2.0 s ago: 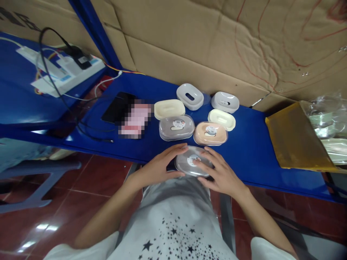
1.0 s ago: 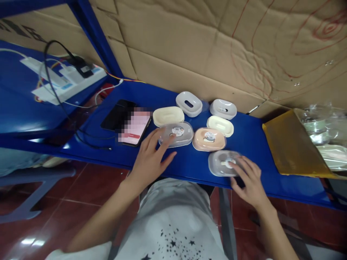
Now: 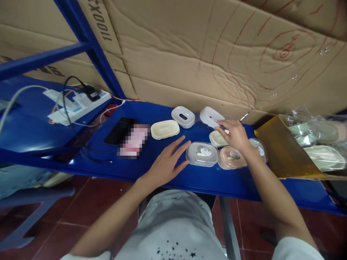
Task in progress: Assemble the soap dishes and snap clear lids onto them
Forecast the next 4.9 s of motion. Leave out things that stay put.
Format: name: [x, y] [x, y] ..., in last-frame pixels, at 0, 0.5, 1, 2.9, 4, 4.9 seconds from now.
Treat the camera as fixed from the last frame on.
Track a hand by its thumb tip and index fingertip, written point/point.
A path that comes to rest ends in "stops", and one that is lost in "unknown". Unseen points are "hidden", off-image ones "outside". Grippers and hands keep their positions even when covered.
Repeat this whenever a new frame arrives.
gray soap dish shell 3: [213, 118] [163, 162] [167, 165] [166, 150] [163, 159] [166, 159]
clear lid with sticker 4: hidden [212, 122] [212, 122] [205, 128] [164, 156] [167, 156]
left hand: [188, 162]/[191, 142] [158, 176]/[154, 169] [161, 178]/[157, 171] [163, 162]/[158, 154] [163, 171]/[157, 148] [161, 170]/[158, 149]
right hand: [215, 130]/[213, 126] [196, 136]/[189, 133] unknown

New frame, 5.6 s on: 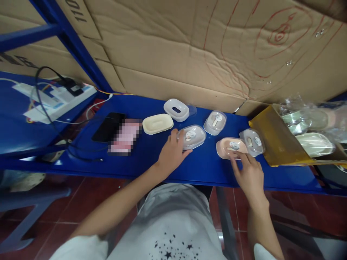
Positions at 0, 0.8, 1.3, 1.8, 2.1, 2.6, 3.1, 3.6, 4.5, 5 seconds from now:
peach soap dish shell: [232, 149] [231, 139] [231, 139] [231, 139] [231, 139] [231, 139] [231, 139] [225, 146] [228, 150] [228, 150]
gray soap dish shell 3: [192, 137] [208, 128] stops
gray soap dish shell 4: [176, 110] [176, 110] [165, 144] [162, 151] [160, 160] [174, 159] [169, 151] [177, 125] stops
cream soap dish tray 2: [158, 123] [165, 141] hidden hidden hidden hidden hidden hidden hidden hidden
clear lid with sticker 2: [216, 121] [216, 121] [216, 121] [216, 121] [216, 121] [216, 121] [216, 121] [216, 121] [231, 115] [248, 120]
clear lid with sticker 3: [233, 146] [232, 136] [232, 136] [232, 136] [232, 136] [232, 136] [232, 136] [227, 143] hidden hidden
clear lid with sticker 4: [191, 134] [209, 126] [209, 126] [209, 126] [209, 126] [209, 126] [209, 126] [209, 126] [214, 121] [205, 112]
clear lid with sticker 5: [191, 110] [191, 110] [191, 110] [184, 111] [173, 134] [170, 157] [165, 150] [177, 122] [188, 107] [188, 107]
left hand: [190, 150]/[186, 132] [164, 154]/[170, 144] [160, 157]/[155, 136] [157, 165]/[156, 156] [153, 173]/[153, 164] [169, 172]/[162, 146] [165, 161]/[160, 142] [173, 130]/[170, 119] [214, 135]/[210, 121] [203, 122]/[202, 113]
right hand: [234, 159]/[233, 151] [178, 122]/[174, 114] [181, 152]/[173, 150] [182, 122]/[178, 114] [178, 144]/[170, 130] [180, 171]/[171, 155] [192, 160]/[190, 140] [225, 151]/[223, 137] [222, 120]/[231, 115] [244, 128]/[250, 123]

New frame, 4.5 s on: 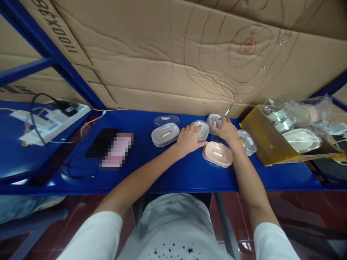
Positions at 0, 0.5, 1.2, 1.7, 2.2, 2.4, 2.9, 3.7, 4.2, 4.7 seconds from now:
gray soap dish shell 1: [246, 143] [246, 143] [246, 143] [246, 143] [239, 143] [240, 144] [244, 140] [238, 146] stops
peach soap dish shell: [218, 154] [218, 154] [218, 154] [218, 154] [218, 154] [218, 154] [218, 154] [212, 155] [207, 156] [212, 134]
gray soap dish shell 3: [200, 131] [200, 131] [197, 132] [192, 128] [189, 126] stops
clear lid with sticker 2: [216, 121] [229, 124] stops
clear lid with sticker 4: [200, 128] [189, 121] [185, 117] stops
left hand: [204, 141]/[200, 127] [193, 129]/[191, 120] [198, 143]/[197, 137] [195, 136]/[196, 132] [164, 144]/[167, 137] [164, 143]/[167, 140] [160, 136]/[167, 128] [188, 146]/[193, 144] [206, 170]/[208, 156] [201, 193]/[204, 171]
right hand: [212, 125]/[220, 120] [233, 131]/[239, 125] [213, 128]/[214, 126] [210, 128]/[208, 124] [236, 150]/[237, 143] [235, 153]/[238, 144] [241, 149]/[240, 140] [218, 164]/[215, 157] [214, 158]/[212, 157] [225, 141]/[223, 134]

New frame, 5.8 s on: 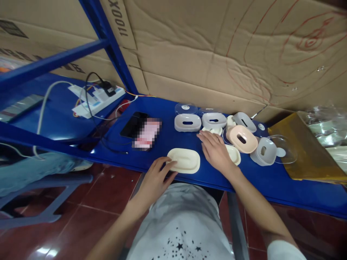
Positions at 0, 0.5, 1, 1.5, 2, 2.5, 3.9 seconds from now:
gray soap dish shell 4: [188, 123] [184, 147] [183, 152] [182, 152] [180, 157] stops
clear lid with sticker 5: [186, 109] [186, 109] [186, 109] [186, 109] [183, 125] [181, 152] [181, 154]
left hand: [174, 171]/[177, 163] [175, 164]/[174, 146] [176, 164]/[178, 154] [177, 165]/[177, 156] [174, 170]/[174, 148] [175, 166]/[172, 143] [176, 168]/[175, 145]
right hand: [205, 145]/[197, 136] [189, 159]/[184, 153] [191, 166]/[181, 161] [189, 133]/[183, 128] [185, 139]/[182, 124] [193, 166]/[180, 157] [185, 170]/[175, 160]

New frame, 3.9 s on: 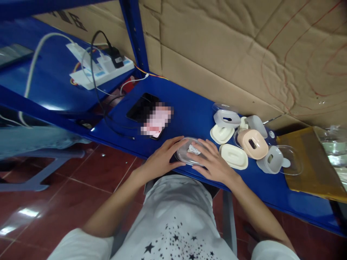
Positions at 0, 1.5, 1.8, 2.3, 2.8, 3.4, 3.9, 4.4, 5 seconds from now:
peach soap dish shell: [253, 144] [214, 163] [215, 161] [214, 162] [217, 162] [212, 161] [211, 165] [212, 165] [207, 159]
gray soap dish shell 4: [191, 152] [188, 131] stops
clear lid with sticker 3: hidden [245, 151] [245, 151] [244, 151] [247, 167] [244, 160] [213, 162] [213, 162] [207, 156]
clear lid with sticker 5: [192, 149] [188, 128] stops
left hand: [185, 162]/[188, 139] [200, 170]/[211, 158] [203, 172]/[208, 161] [202, 171]/[208, 163] [214, 175]/[224, 167] [206, 171]/[212, 152] [205, 176]/[208, 149] [203, 173]/[210, 154] [200, 167]/[206, 154]
right hand: [194, 166]/[186, 155] [221, 180]/[215, 168] [220, 178]/[215, 167] [224, 174]/[223, 163] [251, 160]/[245, 155] [246, 166]/[247, 165] [211, 181]/[210, 172] [208, 181]/[211, 169] [222, 161]/[225, 142]

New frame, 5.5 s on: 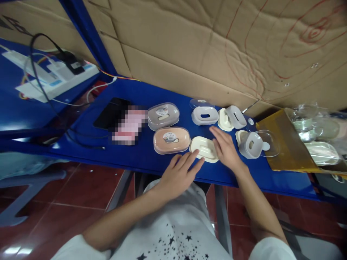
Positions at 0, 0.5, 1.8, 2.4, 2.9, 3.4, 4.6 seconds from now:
gray soap dish shell 1: [252, 145] [252, 145] [252, 145] [252, 145] [252, 145] [242, 153] [207, 161]
peach soap dish shell: [172, 141] [172, 141] [172, 141] [172, 141] [172, 137] [178, 126] [178, 126]
gray soap dish shell 3: [205, 116] [208, 148] [199, 165] [199, 164] [206, 136] [210, 130] [210, 130]
cream soap dish tray 1: [204, 149] [199, 165] hidden hidden hidden hidden hidden
cream soap dish tray 4: [240, 137] [240, 137] [240, 137] [240, 137] [240, 137] [240, 137] [206, 181]
clear lid with sticker 3: [171, 138] [171, 138] [171, 138] [171, 138] [171, 133] [177, 122] [177, 122]
clear lid with sticker 4: [201, 103] [201, 103] [219, 144] [200, 161] [207, 133] [210, 127] [210, 127]
left hand: [191, 167]/[201, 157] [191, 171]/[196, 160] [191, 174]/[196, 161] [192, 173]/[193, 151] [176, 155]/[176, 141] [191, 169]/[198, 153] [198, 176]/[202, 167]
right hand: [214, 142]/[207, 129] [211, 160]/[208, 152] [215, 153]/[217, 140] [199, 176]/[198, 161] [207, 147]/[209, 131] [238, 164]/[240, 154] [218, 170]/[214, 158]

